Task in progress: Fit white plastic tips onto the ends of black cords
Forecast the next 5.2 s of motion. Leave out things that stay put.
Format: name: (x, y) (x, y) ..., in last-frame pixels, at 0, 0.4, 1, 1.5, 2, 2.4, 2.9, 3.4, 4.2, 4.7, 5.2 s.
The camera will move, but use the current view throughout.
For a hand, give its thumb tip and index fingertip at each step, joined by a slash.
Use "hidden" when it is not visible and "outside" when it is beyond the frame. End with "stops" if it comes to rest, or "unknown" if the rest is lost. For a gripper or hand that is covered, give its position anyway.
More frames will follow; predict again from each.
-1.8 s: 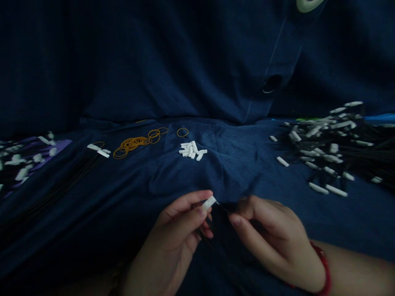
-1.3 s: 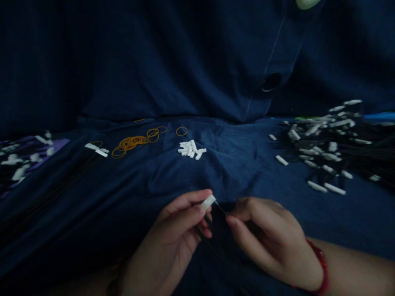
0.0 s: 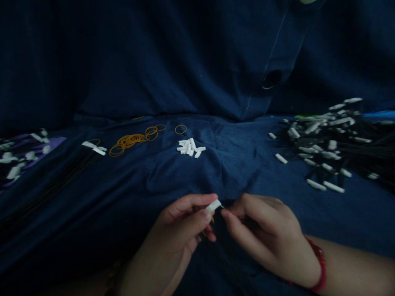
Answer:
white plastic tip: (214, 206) (213, 205) (214, 207) (215, 207) (213, 205) (213, 204) (213, 206) (217, 211) (219, 215) (220, 216) (231, 232)
black cord with metal end: (225, 209) (225, 208) (225, 211) (226, 211) (227, 211) (226, 209) (225, 211) (228, 220) (228, 224) (225, 233) (233, 249)
bundle of black cords with white tip: (222, 252) (221, 252) (221, 254) (220, 253) (217, 250) (216, 249) (217, 251) (217, 257) (218, 259) (219, 259) (231, 276)
left hand: (213, 212)/(216, 200) (212, 211)/(218, 199) (214, 210)/(221, 202) (214, 209)/(221, 201) (208, 209)/(216, 199) (210, 208)/(218, 198) (212, 208)/(220, 201) (209, 212)/(220, 202) (209, 216)/(222, 206) (214, 217)/(224, 206) (222, 245)/(231, 249)
right hand: (228, 218)/(235, 229) (227, 216)/(233, 228) (230, 219)/(239, 233) (229, 217)/(234, 228) (234, 218)/(232, 225) (231, 217)/(236, 226) (229, 220)/(238, 231) (232, 228)/(243, 247) (243, 226)/(248, 248) (250, 230)/(243, 248) unknown

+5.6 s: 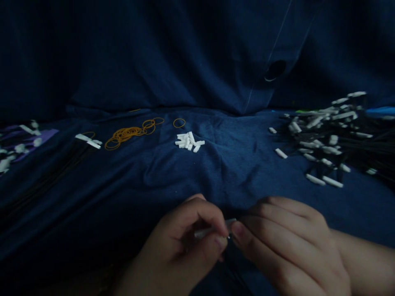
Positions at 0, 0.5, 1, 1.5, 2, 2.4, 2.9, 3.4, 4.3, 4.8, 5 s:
white plastic tip: (229, 224) (229, 221) (230, 223) (232, 226) (232, 226) (221, 205) (219, 210) (219, 213) (220, 211) (218, 220) (219, 221)
black cord with metal end: (230, 238) (230, 236) (226, 243) (225, 247) (225, 249) (228, 220) (223, 211) (223, 216) (223, 214) (221, 225) (222, 226)
bundle of black cords with white tip: (230, 270) (231, 269) (230, 270) (229, 272) (229, 273) (226, 256) (226, 258) (225, 260) (228, 258) (229, 264) (229, 265)
left hand: (222, 234)/(225, 242) (224, 233)/(224, 240) (220, 233)/(221, 244) (220, 236)/(220, 244) (217, 236)/(223, 245) (216, 210)/(221, 214) (217, 209)/(220, 222) (218, 211)/(219, 228) (218, 210)/(218, 227) (218, 223)/(217, 233) (218, 223)/(221, 232)
right hand: (242, 237)/(239, 243) (236, 230)/(241, 241) (243, 245)/(229, 235) (257, 246)/(235, 241) (265, 254)/(238, 249) (240, 223)/(237, 224) (237, 215)/(230, 209) (234, 216)/(230, 215) (232, 221)/(228, 222) (231, 231)/(225, 234) (232, 231)/(228, 234)

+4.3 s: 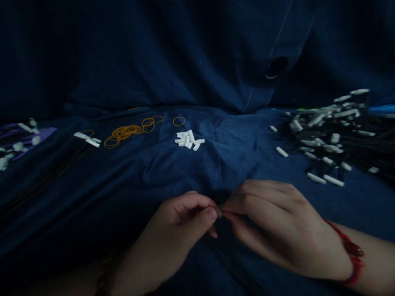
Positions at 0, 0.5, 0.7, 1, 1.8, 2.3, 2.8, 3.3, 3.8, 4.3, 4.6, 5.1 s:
white plastic tip: (219, 210) (218, 219) (218, 220) (219, 220) (219, 223) (220, 224) (221, 227) (218, 227) (221, 228) (223, 229) (221, 209) (215, 202)
black cord with metal end: (223, 213) (220, 224) (221, 225) (222, 223) (222, 225) (223, 227) (224, 230) (222, 231) (224, 233) (227, 234) (240, 210) (233, 214)
bundle of black cords with white tip: (227, 257) (228, 264) (229, 264) (229, 263) (230, 263) (231, 264) (232, 266) (233, 266) (233, 270) (232, 268) (232, 258) (224, 250)
left hand: (217, 209)/(218, 226) (217, 222)/(217, 232) (217, 222)/(221, 231) (218, 221)/(224, 231) (218, 221)/(221, 234) (218, 224)/(224, 233) (218, 226)/(218, 239) (220, 223)/(218, 239) (219, 225)/(215, 238) (221, 228)/(224, 238) (219, 218)/(219, 215) (217, 205)/(219, 200)
right hand: (231, 220)/(228, 221) (231, 230)/(224, 233) (232, 230)/(227, 233) (234, 229)/(226, 229) (232, 229)/(232, 238) (233, 227)/(234, 240) (233, 234)/(237, 246) (236, 233)/(234, 248) (232, 234)/(231, 248) (234, 231)/(240, 240) (246, 212)/(241, 217) (237, 213)/(250, 232)

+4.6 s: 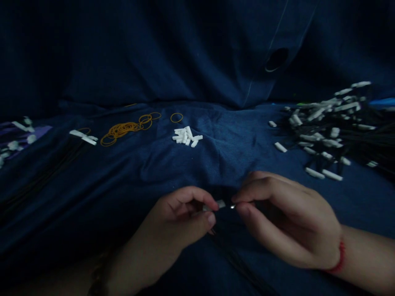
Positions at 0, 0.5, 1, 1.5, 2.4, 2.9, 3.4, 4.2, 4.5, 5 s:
white plastic tip: (218, 205) (211, 198) (214, 204) (215, 206) (207, 198) (208, 195) (204, 193) (208, 198) stops
black cord with metal end: (236, 206) (230, 209) (227, 207) (225, 209) (218, 208) (230, 196) (247, 180) (220, 202) stops
bundle of black cords with white tip: (228, 253) (221, 245) (218, 250) (219, 254) (218, 248) (216, 241) (214, 243) (215, 249) stops
left hand: (216, 214)/(215, 211) (213, 201)/(215, 196) (212, 205)/(215, 203) (217, 211)/(218, 204) (207, 202)/(208, 201) (208, 198)/(209, 199) (204, 196)/(206, 191) (207, 203)/(208, 203) stops
right hand: (242, 207)/(237, 212) (234, 208)/(246, 227) (232, 207)/(243, 226) (231, 217)/(244, 235) (226, 216)/(229, 222) unknown

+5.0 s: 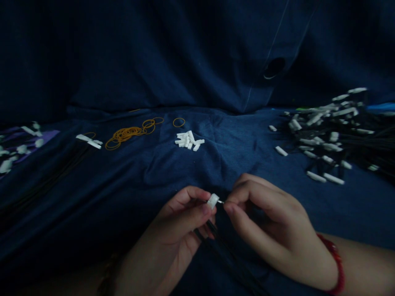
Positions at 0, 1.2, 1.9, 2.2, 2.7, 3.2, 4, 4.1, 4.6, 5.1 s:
white plastic tip: (212, 201) (217, 207) (214, 206) (211, 201) (211, 207) (215, 218) (216, 225) (216, 226) (217, 230) hidden
black cord with metal end: (225, 203) (225, 207) (223, 207) (224, 210) (226, 215) (225, 219) (222, 231) (222, 231) (222, 231) hidden
bundle of black cords with white tip: (219, 249) (223, 256) (221, 254) (219, 251) (218, 254) (208, 249) (194, 242) (194, 242) (192, 244) (193, 246)
left hand: (211, 204)/(212, 204) (218, 213)/(212, 214) (211, 207)/(207, 214) (207, 202)/(204, 209) (210, 209)/(211, 212) (217, 222)/(220, 220) (222, 238)/(214, 243) (222, 238)/(214, 243) (219, 242)/(210, 238) (218, 245)/(215, 252)
right hand: (232, 209)/(233, 217) (229, 214)/(235, 227) (231, 218)/(229, 225) (234, 220)/(232, 227) (235, 225)/(232, 224) (233, 225)/(228, 225) (230, 236)/(225, 233) (230, 234)/(225, 234) (232, 230)/(226, 234) (229, 237)/(227, 237)

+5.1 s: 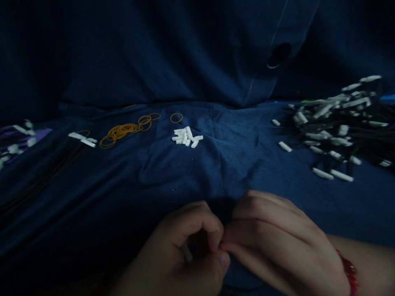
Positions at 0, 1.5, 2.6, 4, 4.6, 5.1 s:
left hand: (216, 252)/(212, 262) (218, 255)/(215, 267) (220, 258)/(209, 261) (230, 264)/(208, 269) (232, 271)/(206, 267) (232, 271)/(207, 267)
right hand: (227, 246)/(225, 244) (238, 240)/(234, 246) (235, 240)/(231, 247) (237, 237)/(233, 252) (243, 230)/(235, 252) (246, 231)/(244, 256)

